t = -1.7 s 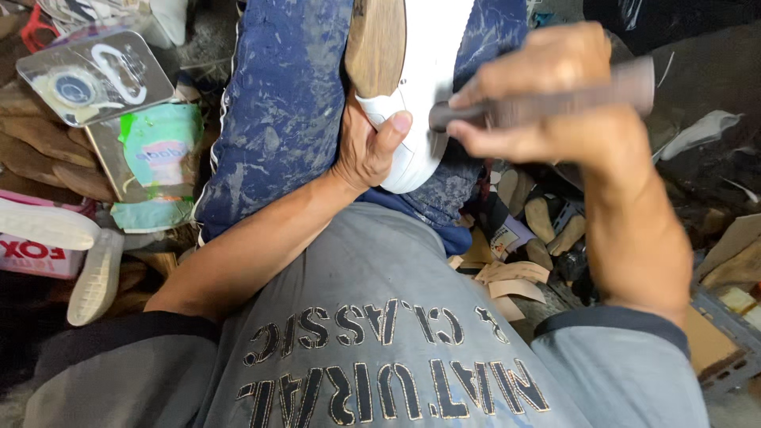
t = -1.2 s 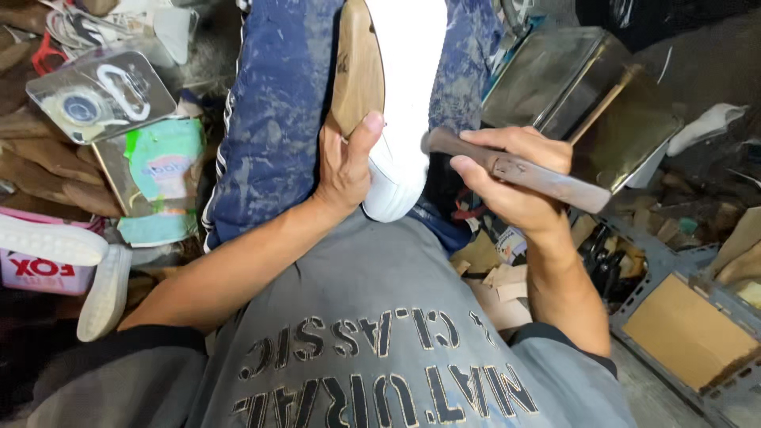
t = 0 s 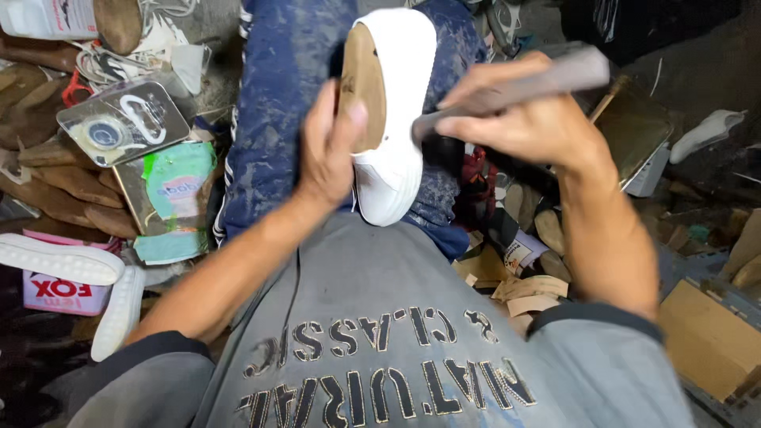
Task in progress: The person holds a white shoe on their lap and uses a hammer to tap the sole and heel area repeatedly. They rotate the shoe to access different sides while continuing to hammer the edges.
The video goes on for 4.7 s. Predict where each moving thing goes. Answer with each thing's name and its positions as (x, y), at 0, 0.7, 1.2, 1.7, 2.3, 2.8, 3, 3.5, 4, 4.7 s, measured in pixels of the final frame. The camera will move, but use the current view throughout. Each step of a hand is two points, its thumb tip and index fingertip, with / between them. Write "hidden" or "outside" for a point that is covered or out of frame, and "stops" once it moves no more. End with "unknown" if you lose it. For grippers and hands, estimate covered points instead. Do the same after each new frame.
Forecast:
white shoe on wooden last: (392, 113) (380, 110) (377, 107) (378, 104) (382, 109) (382, 107) (376, 107) (380, 108) (438, 36) (455, 46)
rusty cobbler's hammer: (511, 95) (452, 166) (471, 143) (485, 114) (488, 132) (531, 42) (523, 94) outside (650, 115) (575, 148)
left hand: (358, 112)/(366, 98) (361, 63)/(349, 21) (365, 70)/(348, 19) (381, 78)/(350, 23) (384, 93)/(350, 28) (390, 93)/(353, 28) (383, 100)/(350, 32) (395, 100)/(363, 34) (429, 69)/(426, 17) (458, 36)/(435, 60)
right hand: (443, 136)/(441, 118) (409, 141)/(423, 129) (424, 118)/(437, 104) (425, 82)/(439, 90) (435, 109)/(451, 92) (443, 63)/(452, 50) (448, 89)/(463, 74) (435, 49)/(455, 30) (576, 96)/(583, 78) (495, 105)/(518, 111)

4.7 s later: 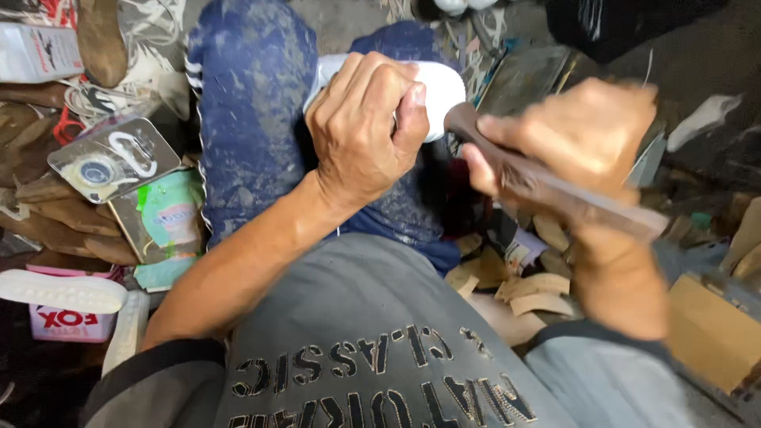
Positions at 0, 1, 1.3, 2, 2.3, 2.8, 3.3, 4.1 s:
white shoe on wooden last: (416, 97) (380, 115) (358, 98) (358, 80) (361, 82) (351, 82) (349, 93) (350, 80)
rusty cobbler's hammer: (547, 184) (576, 161) (569, 180) (474, 196) (482, 177) (465, 207) (474, 165) (474, 122)
left hand: (415, 94)/(401, 107) (363, 201)/(350, 170) (346, 92)/(335, 109) (344, 86)/(330, 68) (349, 96)/(334, 65) (349, 107)/(330, 77) (344, 109)/(327, 70) (350, 110)/(344, 70)
right hand: (465, 145)/(490, 147) (473, 173)/(487, 141) (522, 169)/(523, 155) (433, 169)/(444, 166) (417, 170)/(433, 158) (418, 175)/(432, 167) (409, 175)/(421, 163) (397, 151)/(414, 138)

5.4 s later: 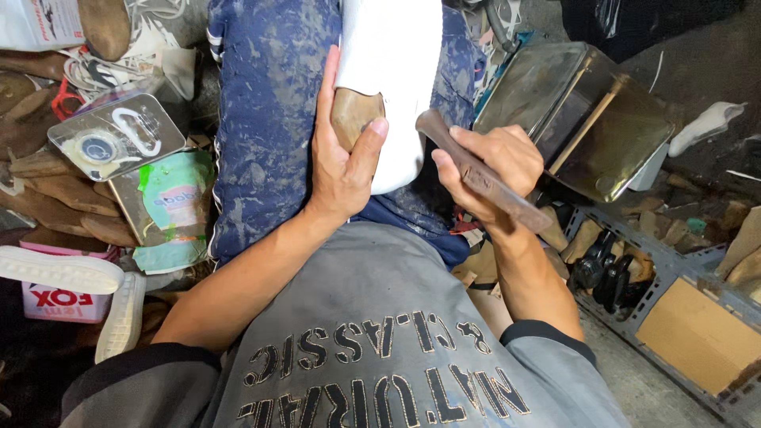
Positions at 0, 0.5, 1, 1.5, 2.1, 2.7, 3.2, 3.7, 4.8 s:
white shoe on wooden last: (390, 83) (393, 90) (393, 116) (398, 107) (386, 140) (388, 138) (395, 139) (397, 140) (386, 205)
rusty cobbler's hammer: (482, 178) (524, 102) (496, 191) (515, 130) (485, 219) (492, 210) (516, 185) (522, 179) (579, 276)
left hand: (379, 126)/(331, 58) (387, 132)/(337, 61) (392, 150)/(342, 83) (399, 140)/(353, 73) (390, 186)/(345, 113) (390, 188)/(347, 113) (388, 190)/(353, 115) (395, 199)/(358, 120) (383, 247)/(359, 163)
right hand: (440, 154)/(455, 143) (444, 125)/(457, 114) (450, 169)/(463, 156) (440, 137)/(457, 133) (436, 197)/(450, 181) (440, 188)/(450, 178) (454, 164)/(462, 155) (462, 149)/(472, 131) (571, 268)/(567, 228)

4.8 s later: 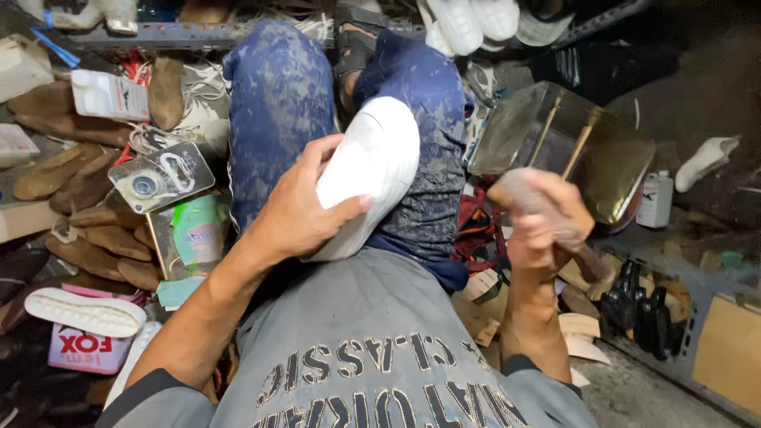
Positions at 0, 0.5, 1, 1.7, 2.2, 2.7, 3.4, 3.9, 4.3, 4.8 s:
white shoe on wooden last: (366, 176) (359, 156) (357, 161) (363, 161) (365, 160) (364, 159) (373, 159) (369, 160) (332, 115) (327, 116)
rusty cobbler's hammer: (549, 224) (463, 195) (457, 197) (472, 173) (476, 161) (484, 112) (482, 130) (477, 50) (535, 131) (490, 159)
left hand: (366, 210)/(343, 145) (387, 194)/(330, 112) (381, 197)/(330, 111) (386, 202)/(336, 115) (389, 205)/(340, 118) (389, 201)/(338, 118) (391, 204)/(348, 119) (389, 208)/(347, 117) (362, 188)/(334, 55) (408, 161)/(363, 50)
right hand: (538, 214)/(529, 183) (416, 184)/(429, 160) (413, 187)/(425, 162) (421, 169)/(427, 143) (420, 154)/(428, 134) (418, 145)/(415, 120) (422, 142)/(430, 111) (428, 118)/(417, 101) (486, 137)/(481, 113) (439, 146)/(454, 117)

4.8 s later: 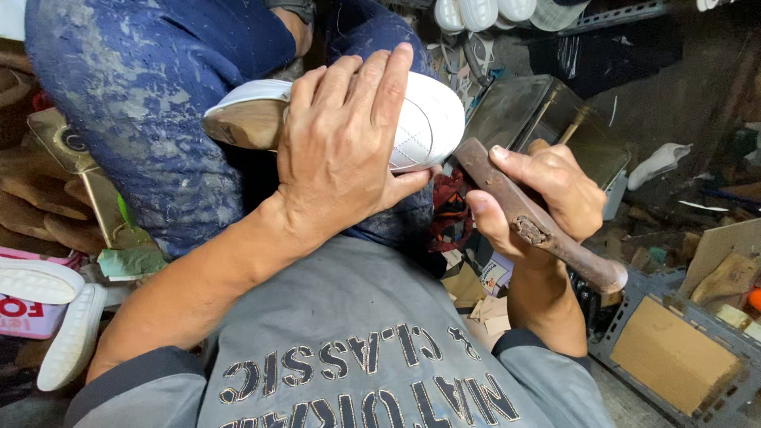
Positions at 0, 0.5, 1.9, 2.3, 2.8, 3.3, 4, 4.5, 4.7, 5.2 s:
white shoe on wooden last: (339, 121) (335, 112) (356, 125) (348, 118) (344, 117) (338, 125) (340, 108) (343, 111) (348, 116) (343, 127)
rusty cobbler's hammer: (537, 226) (539, 194) (490, 274) (501, 255) (517, 176) (497, 244) (495, 204) (513, 143) (523, 193) (518, 139)
left hand: (425, 182)/(403, 53) (421, 168)/(406, 53) (374, 103)/(272, 74) (374, 100)/(287, 74) (363, 102)/(293, 92) (363, 110)/(305, 94) (363, 92)/(309, 89) (365, 96)/(313, 99) (373, 101)/(319, 88) (364, 116)/(316, 112)
right hand: (480, 197)/(500, 161) (469, 163)/(481, 141) (446, 237)/(471, 211) (451, 218)/(467, 193) (429, 182)/(435, 170) (434, 223)/(450, 189) (431, 188)/(440, 164) (437, 175)/(434, 152) (463, 188)/(464, 161) (440, 171)/(441, 159)

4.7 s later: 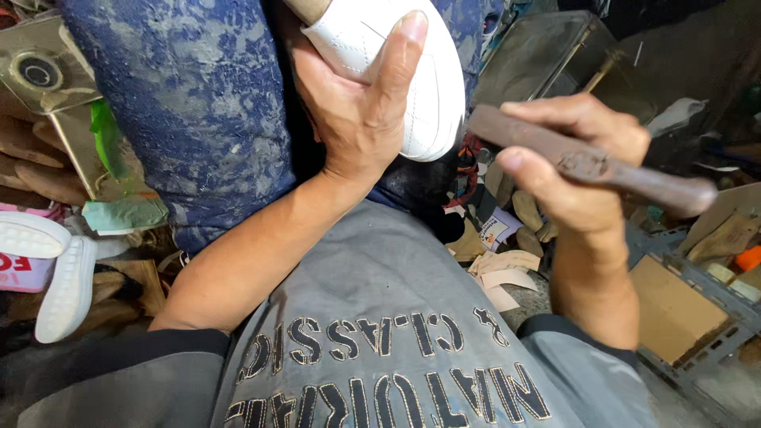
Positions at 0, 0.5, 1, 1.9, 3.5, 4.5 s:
white shoe on wooden last: (375, 53) (369, 69) (317, 0) (362, 97) (359, 78) (363, 69)
rusty cobbler's hammer: (589, 164) (592, 95) (456, 194) (634, 87) (515, 47) (539, 60)
left hand: (413, 35)/(335, 12) (403, 56)/(331, 46) (422, 90)/outside (375, 147)/(361, 94) (365, 139)/(353, 84) (367, 130)/(361, 80)
right hand: (512, 154)/(515, 120) (485, 131)/(484, 115) (447, 172)/(446, 169) (576, 102)/(543, 106) (462, 51)/(449, 72) (489, 84)/(461, 106)

